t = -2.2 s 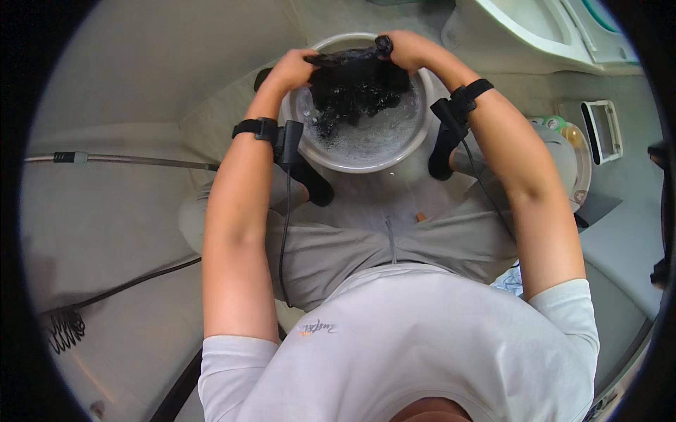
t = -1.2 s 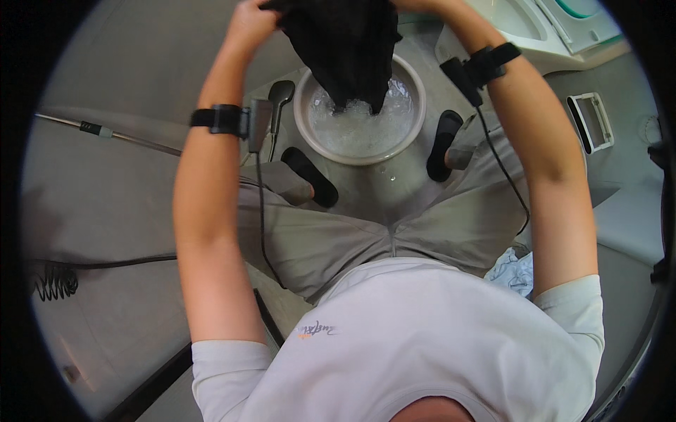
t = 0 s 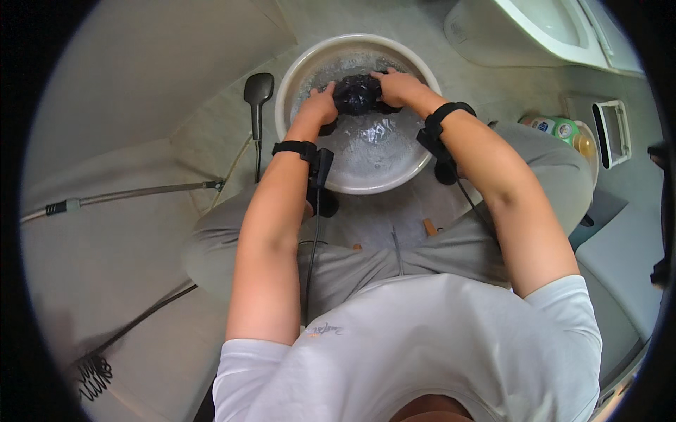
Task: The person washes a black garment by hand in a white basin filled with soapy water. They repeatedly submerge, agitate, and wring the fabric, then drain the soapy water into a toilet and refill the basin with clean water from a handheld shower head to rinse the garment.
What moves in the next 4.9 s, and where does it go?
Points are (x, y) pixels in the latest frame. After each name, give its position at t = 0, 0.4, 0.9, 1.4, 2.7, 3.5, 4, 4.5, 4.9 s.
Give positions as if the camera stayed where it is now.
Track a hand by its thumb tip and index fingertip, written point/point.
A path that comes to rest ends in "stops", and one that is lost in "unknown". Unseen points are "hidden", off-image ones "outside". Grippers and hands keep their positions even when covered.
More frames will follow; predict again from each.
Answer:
black garment: (357, 94) (349, 81) (355, 99) (349, 85) (344, 79) (343, 88) (352, 102) (357, 104) (354, 94)
left hand: (331, 107)/(332, 85) (287, 60)/(293, 49) unknown
right hand: (378, 95)/(376, 82) (393, 27)/(386, 11) unknown

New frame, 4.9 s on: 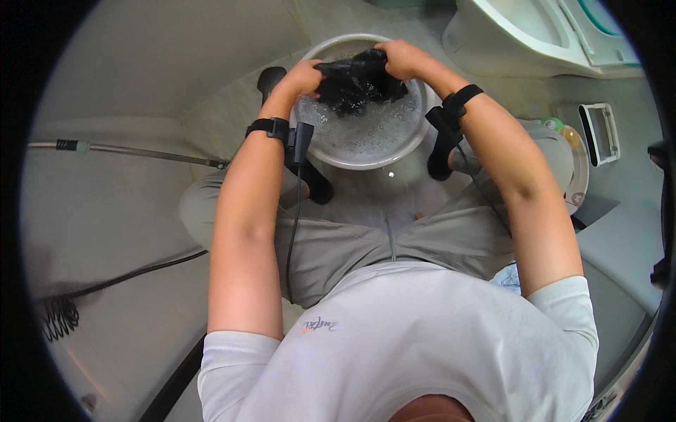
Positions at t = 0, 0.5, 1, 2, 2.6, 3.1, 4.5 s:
black garment: (357, 81) (353, 52) (356, 56) (365, 99) (361, 75) (356, 34) (362, 98)
left hand: (324, 75)/(329, 69) outside outside (352, 113)/(356, 97) (317, 52)/(322, 48) unknown
right hand: (389, 63)/(375, 54) outside outside (374, 94)/(367, 88) (405, 47)/(394, 37) unknown

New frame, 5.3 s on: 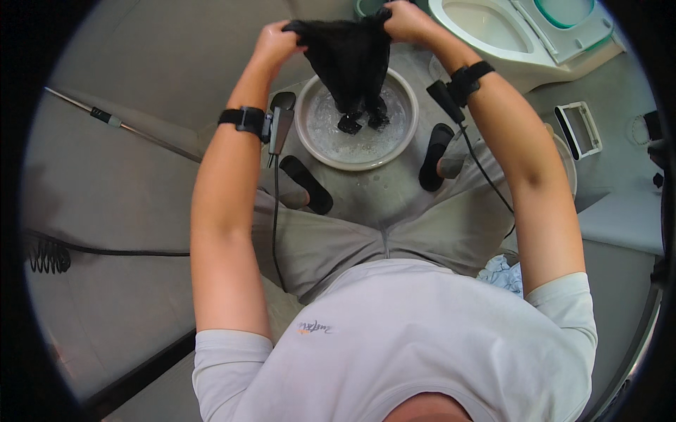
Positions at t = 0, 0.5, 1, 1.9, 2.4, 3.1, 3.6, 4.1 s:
black garment: (350, 61) (341, 50) (348, 93) (361, 121) (354, 82) (341, 59) (349, 106) (359, 128)
left hand: (300, 33)/(308, 29) outside (314, 82)/(320, 74) (344, 126)/(347, 110) (311, 60)/(319, 56) outside (326, 104)/(329, 97) (346, 136)/(349, 114)
right hand: (387, 24)/(383, 22) outside (382, 77)/(384, 74) (376, 117)/(368, 103) (387, 54)/(378, 41) outside (372, 96)/(370, 93) (373, 126)/(364, 105)

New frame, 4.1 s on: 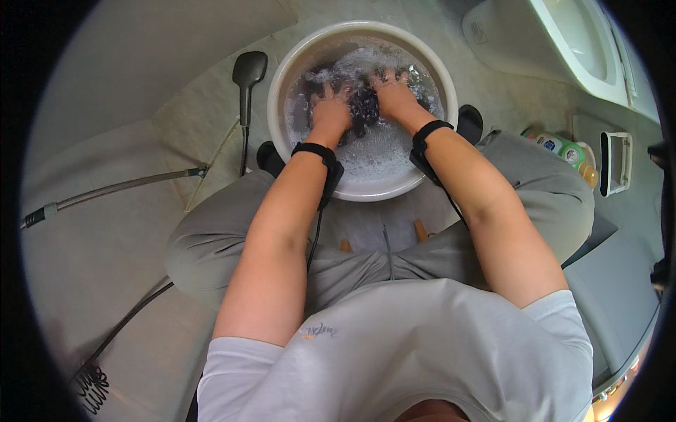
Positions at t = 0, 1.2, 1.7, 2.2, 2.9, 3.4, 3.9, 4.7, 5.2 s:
black garment: (361, 105) (386, 120) (377, 89) (362, 98) (361, 89) (366, 74) (409, 175) (357, 97) (361, 94)

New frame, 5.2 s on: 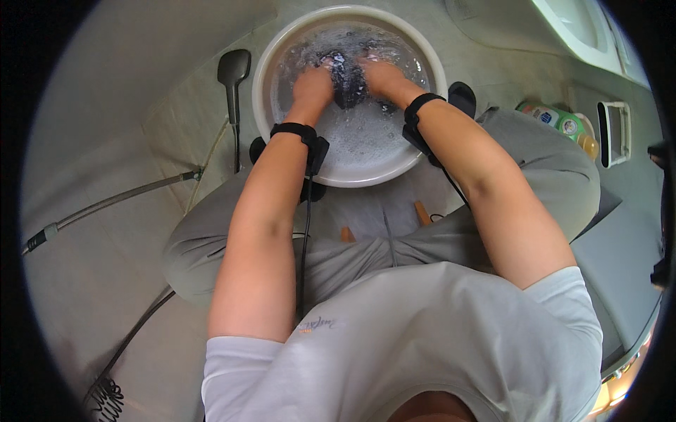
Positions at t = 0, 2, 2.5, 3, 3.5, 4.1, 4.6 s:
black garment: (348, 80) (348, 90) (350, 81) (341, 62) (381, 155) (350, 74) (354, 87)
left hand: (324, 83)/(325, 62) (333, 109)/(338, 79) (326, 81)/(335, 62) (243, 27)/(263, 1) unknown
right hand: (367, 80)/(355, 59) (366, 107)/(353, 77) (370, 76)/(355, 59) outside unknown

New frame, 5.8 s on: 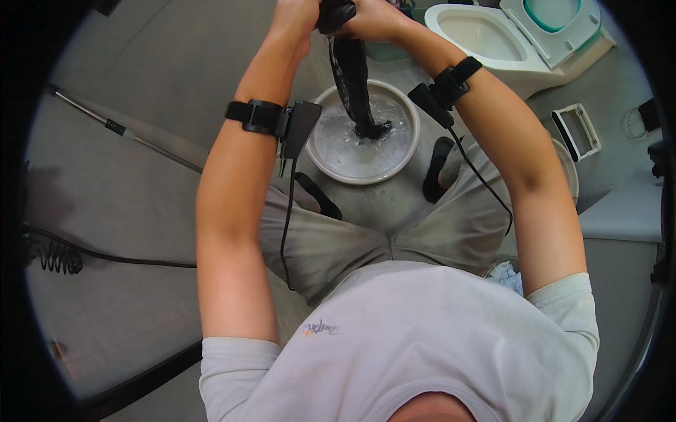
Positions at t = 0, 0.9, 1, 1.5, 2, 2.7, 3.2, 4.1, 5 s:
black garment: (348, 55) (314, 49) (319, 55) (341, 58) (351, 67) (346, 65) (352, 64) (352, 68) (359, 109)
left hand: (317, 4)/outside (332, 79)/(334, 75) (320, 70)/(325, 68) (321, 43)/(322, 32) (343, 47)/(347, 35) (334, 55)/(334, 38) (345, 71)/(328, 36) (339, 79)/(331, 58) (337, 111)/(348, 99)
right hand: (332, 25)/(323, 15) (334, 11)/(322, 9) (346, 16)/(334, 11) (378, 85)/(360, 66) (349, 70)/(359, 43) (348, 61)/(350, 37) (342, 54)/(346, 36) (367, 66)/(344, 103) (363, 124)/(365, 110)

